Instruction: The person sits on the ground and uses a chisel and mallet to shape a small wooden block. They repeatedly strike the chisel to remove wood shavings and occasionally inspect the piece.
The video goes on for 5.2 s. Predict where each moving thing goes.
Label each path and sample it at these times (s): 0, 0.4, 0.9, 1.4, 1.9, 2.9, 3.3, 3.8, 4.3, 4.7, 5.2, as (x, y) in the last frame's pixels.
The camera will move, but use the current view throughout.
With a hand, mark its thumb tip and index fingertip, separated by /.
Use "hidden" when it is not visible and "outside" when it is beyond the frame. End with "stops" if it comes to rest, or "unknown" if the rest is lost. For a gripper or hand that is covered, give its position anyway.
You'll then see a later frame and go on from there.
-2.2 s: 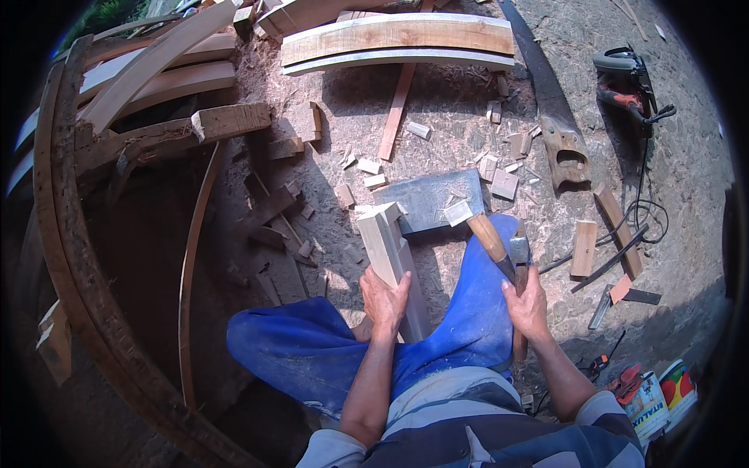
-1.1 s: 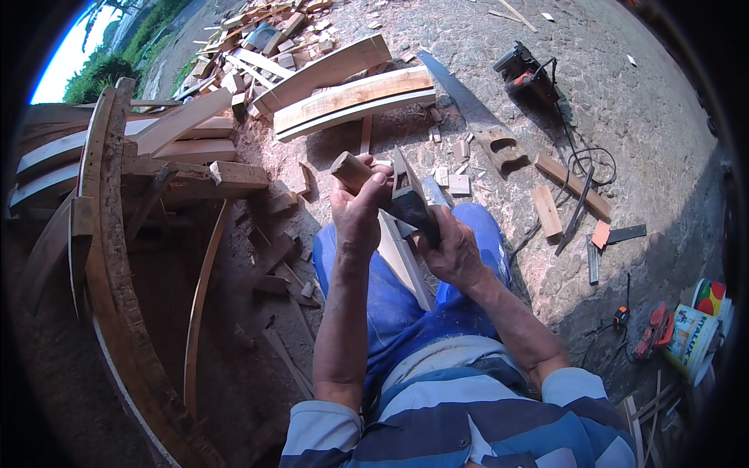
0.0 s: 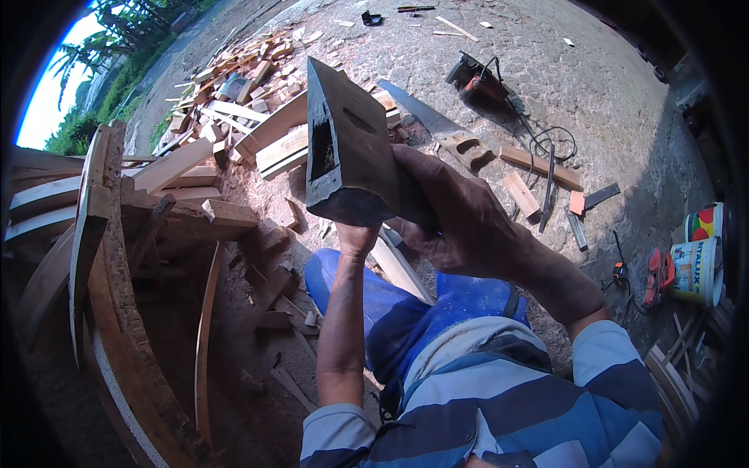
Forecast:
hatchet with wooden handle: (392, 181) (362, 202) (372, 220) (437, 215) (442, 222) (448, 227) (444, 226) (395, 200) (381, 209) (398, 207) (414, 204)
chisel with wooden handle: hidden hidden hidden (354, 204) (362, 198) (369, 181) (371, 188) hidden hidden hidden (359, 191)
left hand: (383, 206)/(376, 192) (379, 209)/(371, 195) (384, 217)/(368, 203) (370, 191)/(360, 193) (387, 191)/(377, 191) (393, 178)/(381, 183) (393, 184)/(382, 186) (389, 200)/(383, 184) (387, 201)/(375, 193) (383, 205)/(374, 191) (396, 193)/(387, 182)
right hand: (409, 222)/(390, 160) (390, 224)/(380, 185) (409, 228)/(397, 209) (439, 239)/(441, 215) (442, 248)/(446, 226) (446, 254)/(451, 231) (442, 254)/(445, 228) (429, 216)/(416, 190) (419, 219)/(406, 196) (426, 228)/(420, 202) (433, 230)/(428, 199)

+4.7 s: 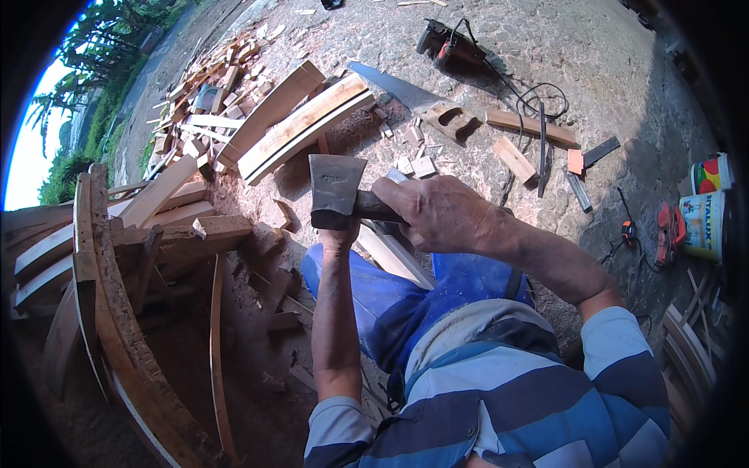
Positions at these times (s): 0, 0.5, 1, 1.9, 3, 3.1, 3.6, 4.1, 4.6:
hatchet with wooden handle: (369, 205) (386, 197) (386, 189) (362, 216) (372, 190) (373, 188) (342, 211) (335, 214) (337, 223)
chisel with wooden handle: hidden (330, 192) (322, 170) hidden hidden hidden hidden hidden hidden
left hand: (361, 199)/(349, 186) (368, 187)/(357, 177) (355, 169)/(348, 170) (379, 214)/(361, 198) (359, 186)/(350, 175) (360, 185)/(351, 176) (359, 203)/(344, 190) (349, 208)/(337, 192) (356, 206)/(348, 199)
right hand: (402, 221)/(392, 195) (411, 221)/(401, 190) (413, 215)/(403, 187) (399, 218)/(389, 201) (404, 206)/(390, 181) (410, 204)/(395, 179) (379, 213)/(368, 195) (364, 211)/(355, 197) (364, 212)/(352, 199)

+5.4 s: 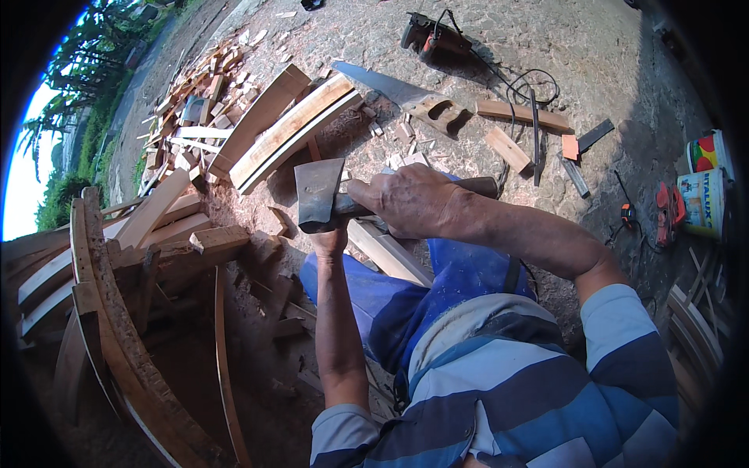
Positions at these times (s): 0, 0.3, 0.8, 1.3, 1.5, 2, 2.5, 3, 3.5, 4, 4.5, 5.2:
hatchet with wooden handle: (348, 204) (361, 199) (350, 215) (336, 235) (342, 232) (342, 225) (342, 226) (372, 196) (424, 170) (518, 213) (519, 231) (519, 232)
chisel with wooden handle: hidden hidden hidden hidden hidden hidden hidden (322, 209) (382, 181) (495, 206) (507, 223) hidden
pale notched wooden plank: (389, 254) (389, 254) (389, 254) (389, 254) (389, 254) (389, 254) (389, 254) (389, 254) (389, 254) (389, 254) (379, 247) (309, 210)
left hand: (351, 204)/(337, 193) (354, 211)/(344, 195) (364, 212)/(350, 203) (355, 220)/(344, 207) (353, 223)/(342, 209) (358, 222)/(346, 212) (361, 224)/(348, 213) (345, 191)/(338, 192) (373, 193)/(370, 169) (401, 218)/(397, 211) (415, 266)/(371, 275) (273, 210)/(265, 217)
right hand: (388, 212)/(373, 193) (400, 208)/(383, 188) (386, 216)/(369, 198) (374, 222)/(362, 210) (373, 222)/(360, 211) (368, 224)/(359, 214) (368, 226)/(359, 215) (406, 208)/(393, 185) (431, 197)/(424, 170) (515, 228)/(524, 212) (514, 248)/(523, 238) (508, 249)/(516, 236)

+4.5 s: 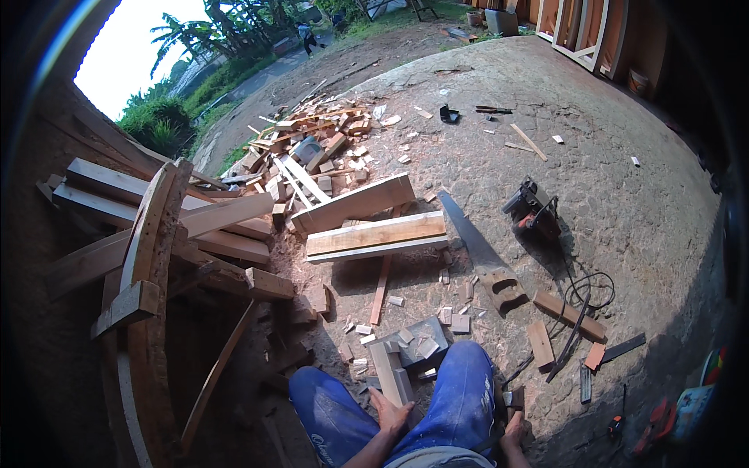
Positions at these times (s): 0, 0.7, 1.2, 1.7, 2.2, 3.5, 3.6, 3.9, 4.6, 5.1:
hatchet with wooden handle: (514, 409) (514, 409) (518, 406) (534, 394) (534, 388) hidden hidden hidden (531, 364) (539, 373)
chisel with wooden handle: (508, 399) hidden hidden hidden hidden hidden hidden hidden (522, 376) (522, 367)
pale notched wooden plank: (392, 380) (356, 325) (346, 211) stops
left hand: (412, 402)/(373, 389) (327, 299)/(317, 297) (311, 283)/(302, 272) (323, 445)/(318, 441) outside outside outside outside outside outside
right hand: (502, 422)/(514, 417) (497, 420)/(510, 411) (501, 417)/(515, 406) (522, 405)/(529, 401) (521, 392)/(528, 385) (447, 335)/(447, 324) (443, 334)/(442, 324) (425, 313)/(422, 305) (512, 338)/(509, 331) (526, 389)/(535, 370)

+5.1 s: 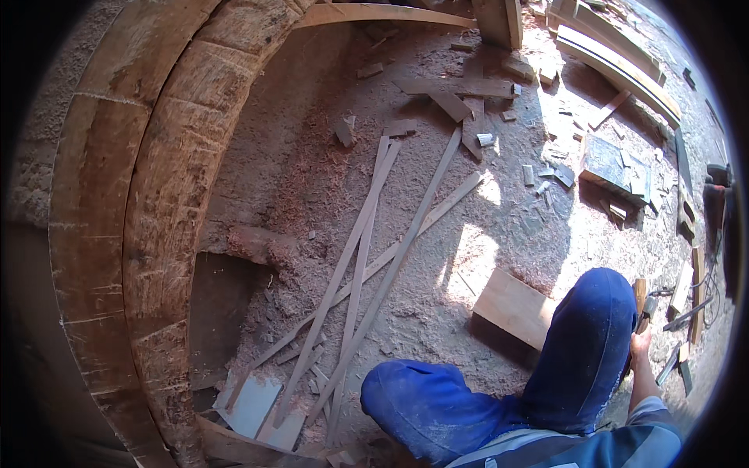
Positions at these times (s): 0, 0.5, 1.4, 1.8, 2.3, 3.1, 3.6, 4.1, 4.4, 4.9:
hatchet with wooden handle: (645, 322) (640, 323) (633, 326) (630, 327) (627, 331) (623, 332) stops
chisel with wooden handle: (639, 302) (638, 297) (632, 299) (625, 301) (622, 306) (615, 314) (612, 311) hidden hidden hidden
wooden plank with saw cuts: hidden hidden hidden (385, 339) (498, 228) (596, 207) (594, 203) (593, 200) stops
left hand: (361, 423)/(346, 422) (362, 382)/(343, 373) (386, 342)/(361, 328) (391, 335)/(362, 316) (497, 231)/(468, 177) (600, 205)/(582, 162) (597, 208)/(580, 171) (603, 199)/(581, 173) stops
right hand: (628, 326)/(641, 317) (628, 322)/(641, 312) (623, 325)/(637, 317) (618, 328)/(635, 320) (616, 331)/(632, 328) (609, 341)/(625, 336) (605, 339)/(621, 335) (603, 347)/(617, 339) (612, 339)/(617, 341) (606, 345)/(622, 338)

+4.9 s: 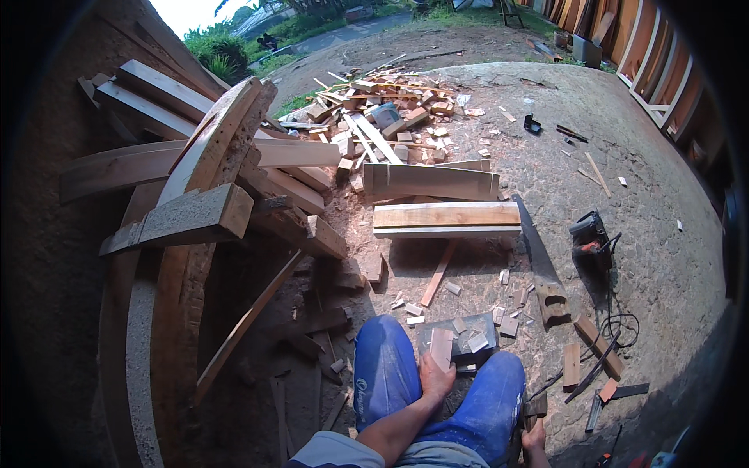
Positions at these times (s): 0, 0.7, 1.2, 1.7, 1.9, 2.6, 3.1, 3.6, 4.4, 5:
hatchet with wooden handle: (534, 415) (504, 358) (508, 402) (514, 402) (510, 400) (515, 400) (503, 393) (573, 416) (479, 370) (491, 364)
chisel with wooden handle: hidden (474, 339) (455, 285) (469, 318) (481, 319) (470, 327) (466, 328) (463, 324) hidden hidden
left hand: (454, 365)/(430, 351) (490, 350)/(492, 333) (482, 296)/(474, 290) (485, 331)/(484, 314) (489, 339)/(488, 314) (483, 337)/(475, 334) (478, 337)/(470, 333) (474, 335)/(471, 329) (471, 344)/(477, 332) (473, 347)/(478, 334)
right hand: (522, 432)/(538, 417) (490, 374)/(510, 364) (479, 412)/(493, 402) (485, 412)/(498, 403) (482, 411)/(497, 401) (487, 409)/(500, 399) (478, 410)/(498, 388) (503, 418)/(543, 398) (485, 394)/(497, 371) (485, 392)/(501, 369)

